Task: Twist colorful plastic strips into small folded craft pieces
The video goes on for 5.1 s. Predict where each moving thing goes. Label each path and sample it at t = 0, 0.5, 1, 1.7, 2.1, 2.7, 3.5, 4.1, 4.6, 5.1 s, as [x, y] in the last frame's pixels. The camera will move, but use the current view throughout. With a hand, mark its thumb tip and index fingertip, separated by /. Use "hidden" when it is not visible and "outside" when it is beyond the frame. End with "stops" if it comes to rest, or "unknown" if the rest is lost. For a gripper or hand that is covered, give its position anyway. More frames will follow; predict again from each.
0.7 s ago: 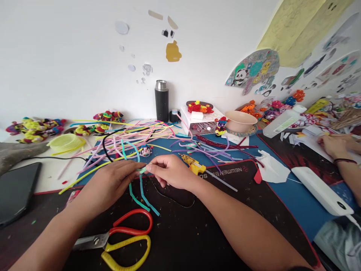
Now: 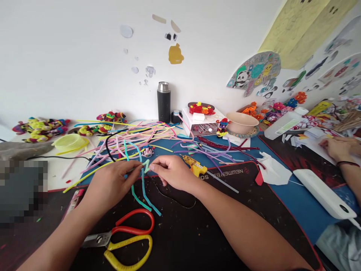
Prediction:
short light green pipe cleaner: [146, 166] [146, 165] [144, 172] [140, 166] [137, 164] [144, 167] [141, 164] [143, 166] stops
left hand: [143, 167]/[142, 169] [143, 166]/[143, 170] [149, 169]/[147, 172] [145, 160]/[141, 167] [140, 157]/[135, 160] [148, 164]/[144, 166] [144, 163]/[136, 170] [145, 167]/[140, 169] [129, 165]/[132, 168] [123, 165]/[130, 166]
right hand: [149, 166]/[151, 173] [150, 166]/[151, 173] [146, 172]/[146, 176] [142, 175]/[140, 176] [142, 168]/[141, 177] [135, 174]/[144, 178] [147, 172]/[149, 174] [145, 170]/[149, 176] [149, 170]/[152, 175] [151, 169]/[154, 174]

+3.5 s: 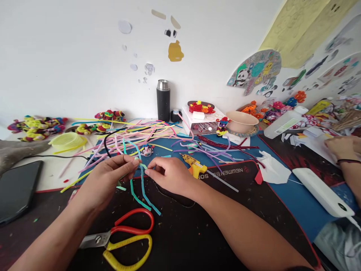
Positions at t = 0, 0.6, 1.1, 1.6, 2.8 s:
left hand: [143, 162]/[136, 169] [144, 167]/[139, 169] [128, 164]/[131, 168] [122, 164]/[129, 165] [128, 166]/[134, 168]

